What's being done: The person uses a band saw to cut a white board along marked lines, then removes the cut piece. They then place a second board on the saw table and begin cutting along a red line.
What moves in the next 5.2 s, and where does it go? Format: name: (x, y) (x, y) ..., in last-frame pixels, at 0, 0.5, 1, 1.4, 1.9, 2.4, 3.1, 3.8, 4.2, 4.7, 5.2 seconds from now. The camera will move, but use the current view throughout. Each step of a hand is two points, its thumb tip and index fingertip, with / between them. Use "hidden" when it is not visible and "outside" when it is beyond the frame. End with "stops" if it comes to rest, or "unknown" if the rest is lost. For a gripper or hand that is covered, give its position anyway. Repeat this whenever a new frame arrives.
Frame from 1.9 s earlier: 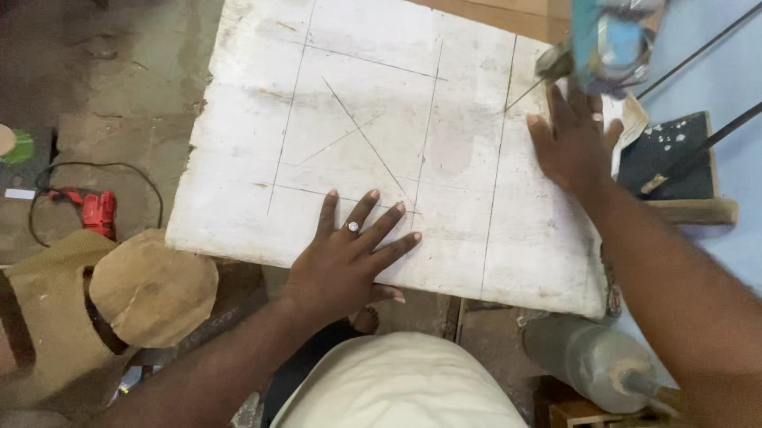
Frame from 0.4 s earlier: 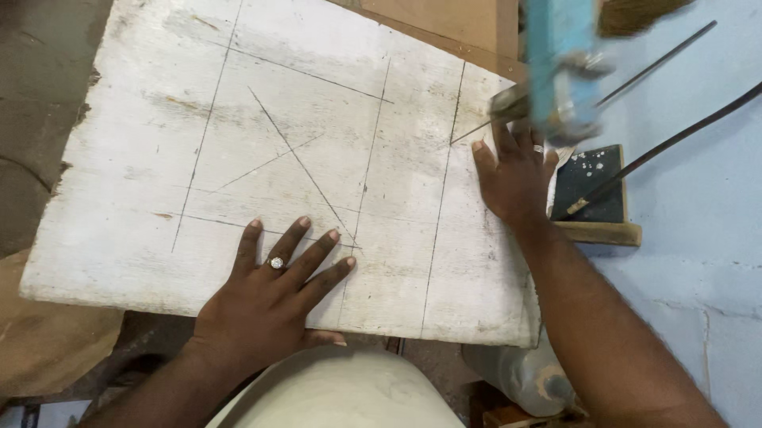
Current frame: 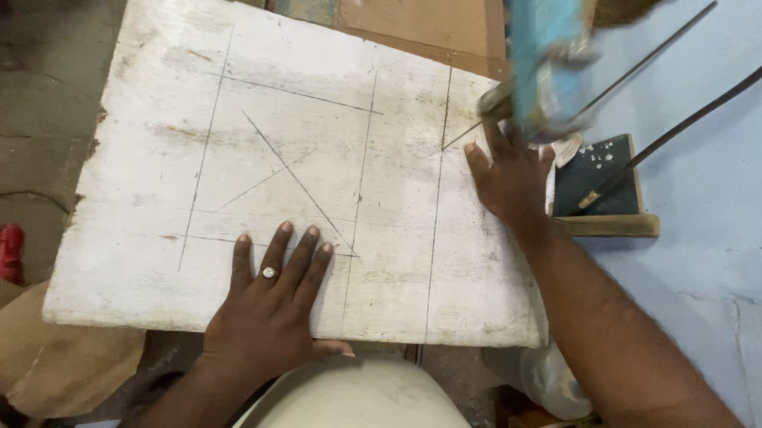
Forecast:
white board with pencil lines: (312, 177) (316, 178) (321, 180) (323, 180) (329, 186) (335, 185) stops
left hand: (348, 356)/(325, 246) (354, 355)/(331, 248) (360, 358)/(339, 252) (361, 360)/(343, 252) (367, 368)/(351, 261) (378, 359)/(359, 259) (378, 359)/(359, 259) (378, 353)/(364, 256) stops
right hand: (468, 151)/(486, 112) (471, 154)/(489, 116) (474, 153)/(493, 124) (478, 155)/(497, 117) (480, 161)/(495, 134) (478, 160)/(493, 132) (481, 157)/(495, 133) (481, 158)/(495, 135) (480, 157)/(492, 135) (477, 156)/(492, 124) (478, 154)/(496, 125)

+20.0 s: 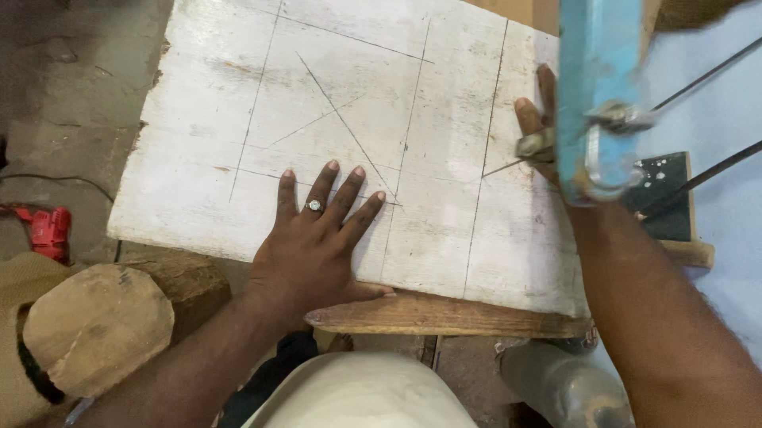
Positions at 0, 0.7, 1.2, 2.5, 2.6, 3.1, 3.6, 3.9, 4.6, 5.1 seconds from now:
left hand: (387, 301)/(384, 192) (382, 301)/(381, 194) (383, 300)/(381, 195) (383, 301)/(378, 194) (381, 298)/(375, 192) (370, 305)/(363, 199) (374, 304)/(367, 194) (374, 303)/(370, 189) (375, 300)/(374, 188) (378, 300)/(379, 185)
right hand: (520, 111)/(540, 73) (524, 107)/(542, 69) (522, 113)/(541, 73) (509, 121)/(533, 73) (508, 120)/(532, 72) (496, 197)/(518, 153) (503, 246)/(534, 207) (504, 244)/(534, 203) (507, 239)/(536, 201) (510, 240)/(538, 203)

